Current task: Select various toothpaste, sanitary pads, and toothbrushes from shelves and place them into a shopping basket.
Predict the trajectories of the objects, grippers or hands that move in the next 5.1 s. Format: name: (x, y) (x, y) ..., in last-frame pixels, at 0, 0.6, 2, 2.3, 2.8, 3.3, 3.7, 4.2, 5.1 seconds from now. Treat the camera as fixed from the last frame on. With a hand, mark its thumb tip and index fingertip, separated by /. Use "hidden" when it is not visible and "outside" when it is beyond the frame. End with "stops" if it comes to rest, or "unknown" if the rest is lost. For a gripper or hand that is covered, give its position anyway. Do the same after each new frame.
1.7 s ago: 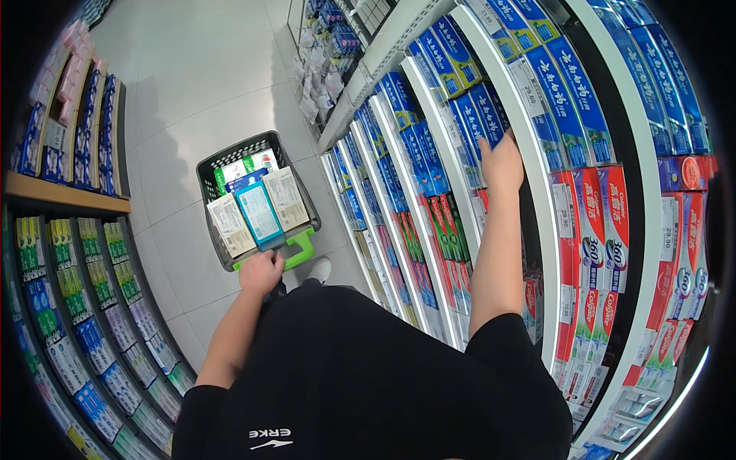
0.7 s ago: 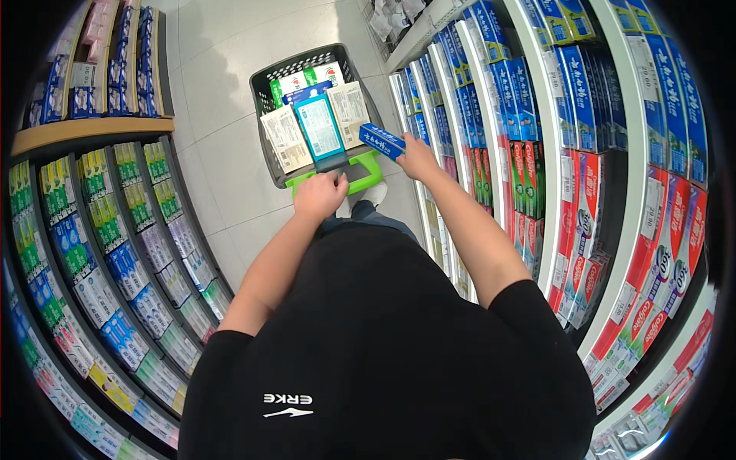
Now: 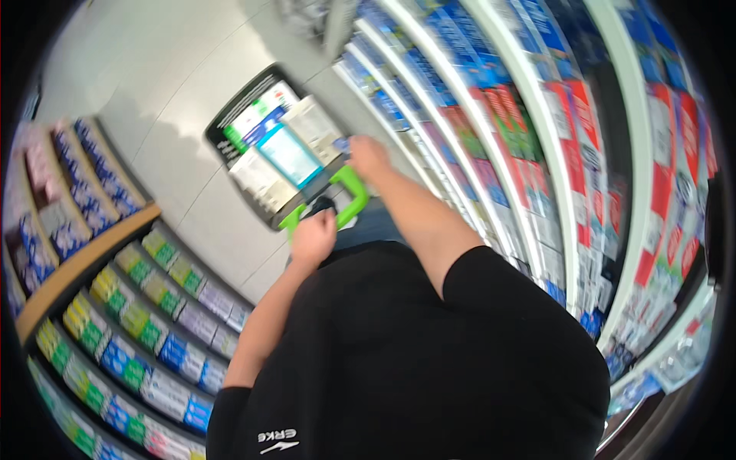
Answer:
dark shopping basket with green handle: (283, 147) (287, 148) (284, 152) (284, 152) (284, 152) (289, 150) (294, 154) (319, 186) (362, 233)
red Colgate 360 toothpaste box: hidden (556, 101) (302, 161) (333, 158) (342, 156) (427, 253) stops
left hand: (331, 212)/(328, 225) (315, 204)/(310, 212) (295, 168)/(272, 173) (324, 155)/(314, 169) (340, 168)/(318, 179) (305, 223)/(295, 223) (323, 245)/(306, 231) (360, 272)/(345, 253) (397, 305)/(392, 291)
right hand: (349, 162)/(357, 148) (575, 151)/(607, 143) (463, 229)/(466, 206) (471, 242)/(474, 224) (475, 242)/(479, 226) (352, 214)/(334, 203) (347, 220)/(334, 206) (390, 239)/(374, 229) (572, 247)/(598, 242)

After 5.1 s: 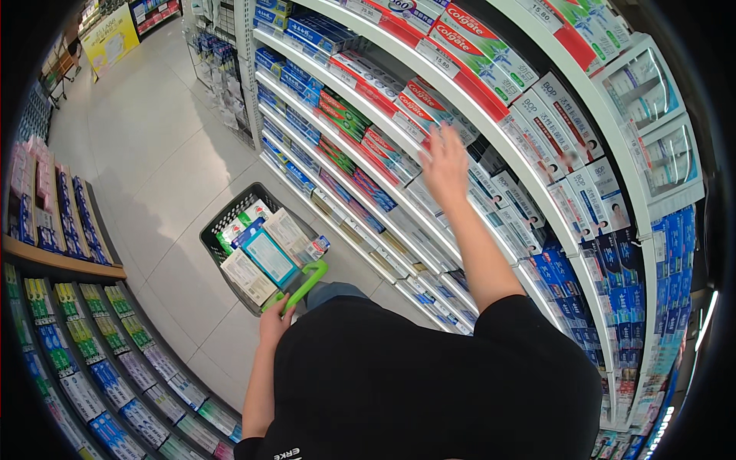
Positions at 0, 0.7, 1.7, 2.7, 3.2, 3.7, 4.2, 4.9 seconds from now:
dark shopping basket with green handle: (260, 248) (264, 255) (261, 259) (264, 256) (262, 258) (265, 255) (281, 264) (309, 298)
red and teal Colgate toothpaste box: (442, 110) (446, 104) (314, 237) (311, 262) (306, 270) (306, 272) (358, 324) (358, 324)
left hand: (293, 309)/(287, 296) (302, 316)/(296, 302) (305, 316)/(300, 300) (302, 321)/(297, 306) (303, 319)/(298, 304) (311, 310)/(299, 305) (316, 334)/(301, 318) (358, 357)/(344, 354)
right hand: (419, 155)/(434, 128) (448, 129)/(470, 113) (335, 247)/(325, 222) (307, 274)/(308, 272) (311, 275)/(320, 275) (319, 296)/(317, 283) (342, 316)/(326, 299) (420, 294)/(416, 285)

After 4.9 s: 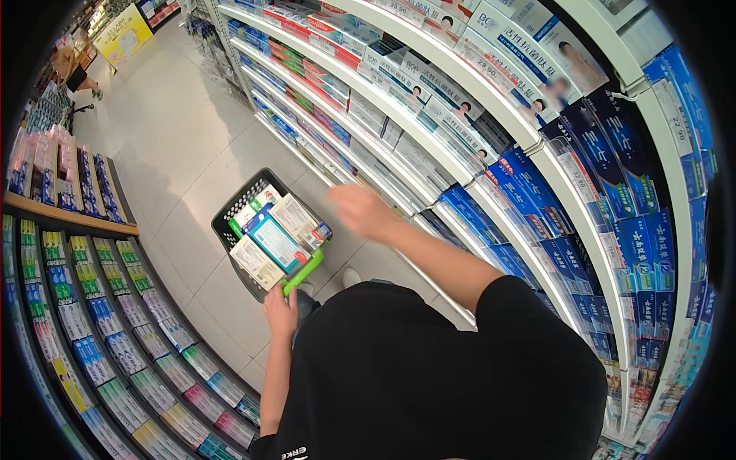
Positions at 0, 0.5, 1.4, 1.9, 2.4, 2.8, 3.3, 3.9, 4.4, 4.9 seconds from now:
dark shopping basket with green handle: (268, 235) (276, 243) (273, 245) (273, 245) (273, 245) (279, 241) (283, 240) (306, 268) (330, 300) (371, 325)
white and teal BOP toothpaste box: (443, 87) (440, 83) (278, 259) (280, 280) (313, 268) (318, 276) stops
left hand: (294, 292)/(283, 287) (310, 303)/(299, 301) (295, 259)/(301, 254) (274, 272)/(280, 274) (308, 261)/(311, 280) (302, 280)/(300, 297) (299, 291)/(298, 303) (333, 323)/(325, 308) (363, 341)/(353, 326) (395, 361)/(380, 353)
right hand: (340, 213)/(331, 199) (453, 112)/(470, 97) (318, 283)/(301, 244) (374, 264)/(373, 251) (391, 271)/(388, 259) (346, 280)/(335, 259) (331, 293)/(324, 285) (343, 310)/(342, 294) (372, 323)/(369, 305) (405, 347)/(397, 333)

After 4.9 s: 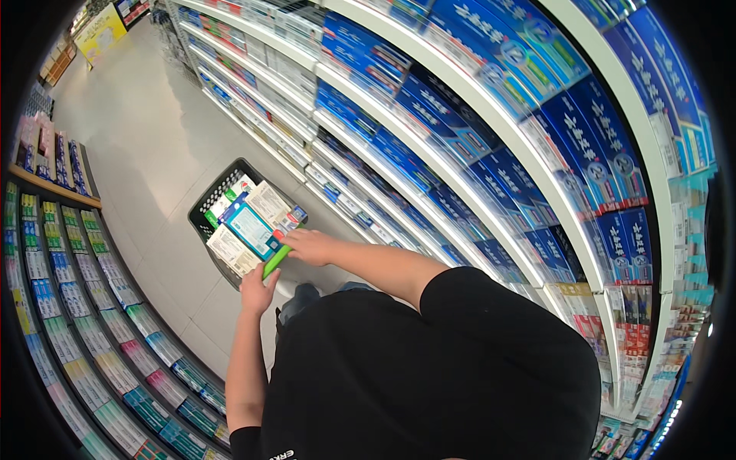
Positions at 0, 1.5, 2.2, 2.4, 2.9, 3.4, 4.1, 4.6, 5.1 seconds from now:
dark shopping basket with green handle: (245, 223) (315, 275) (308, 284) (304, 290) (300, 295) (298, 293) (308, 284) (321, 289) (338, 313)
glossy blue herbal toothpaste box: (506, 184) (521, 202) (437, 223) (362, 269) (321, 304) (318, 306) (341, 319) (432, 396) (432, 396)
left hand: (278, 275)/(267, 268) (341, 320)/(334, 330) (350, 319)/(340, 328) (352, 319)/(343, 331) (356, 320)/(347, 335) (357, 322)/(349, 332) (353, 324)/(339, 328) (343, 343)/(333, 341) (364, 354)/(357, 348)
right hand: (289, 258)/(282, 243) (531, 212)/(553, 202) (475, 254)/(484, 233) (392, 279)/(393, 256) (324, 304)/(325, 288) (328, 313)/(335, 301) (346, 318)/(353, 313) (349, 328)/(356, 321) (369, 333)/(373, 325)

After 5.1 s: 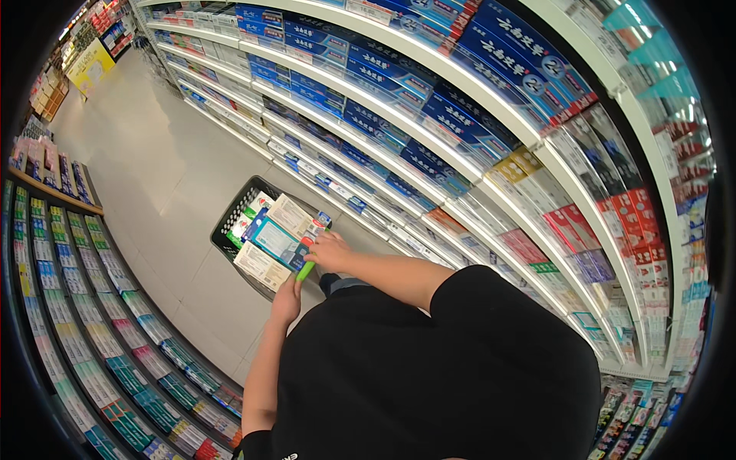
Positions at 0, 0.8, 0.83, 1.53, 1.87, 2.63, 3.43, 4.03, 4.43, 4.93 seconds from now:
dark shopping basket with green handle: (267, 235) (310, 272) (312, 271) (327, 280) (325, 283) (325, 281) (322, 281) (336, 270) (358, 287) (370, 307)
gold and white SP-3 toothpaste box: (529, 178) (529, 178) (529, 178) (529, 178) (529, 178) (529, 178) (529, 178) (529, 178) (529, 178) (541, 167)
left hand: (299, 283)/(296, 280) (347, 302)/(340, 317) (347, 303)/(342, 320) (357, 311)/(354, 327) (357, 311)/(355, 327) (356, 310)/(354, 326) (356, 312)/(353, 327) (362, 324)/(355, 331) (385, 340)/(380, 339) (411, 345)/(403, 341)
right hand: (304, 261)/(313, 256) (425, 122)/(437, 93) (431, 114)/(444, 86) (390, 74)/(411, 54) (394, 82)/(416, 52) (403, 85)/(429, 49) (369, 128)/(377, 103) (383, 306)/(379, 296) (409, 313)/(401, 298) (538, 190)/(557, 172)

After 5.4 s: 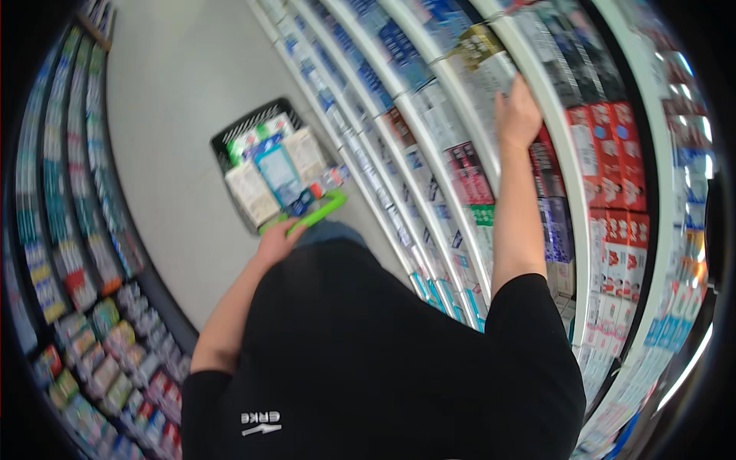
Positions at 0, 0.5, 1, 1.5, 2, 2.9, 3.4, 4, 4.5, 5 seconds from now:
gold and white SP-3 toothpaste box: (495, 67) (296, 215) (259, 206) (289, 206) stops
dark red toothpaste box: (545, 164) (545, 164) (545, 164) (545, 164) (545, 164) (433, 167) (267, 202) (267, 216) (273, 213) (270, 208)
left hand: (304, 230)/(299, 222) (278, 214)/(280, 190) (258, 208)/(244, 203) (294, 216)/(278, 204) (299, 235)/(295, 222) (309, 236)/(303, 203) (254, 215)/(252, 209) (275, 221)/(267, 218) (275, 217)/(259, 210) (277, 219)/(266, 211)
right hand: (499, 95)/(518, 74) (335, 222)/(317, 193) (322, 236)/(313, 207) (335, 233)/(319, 209) (416, 165)/(438, 135) (453, 193)/(463, 163) (326, 214)/(326, 175) (334, 235)/(318, 206) stops

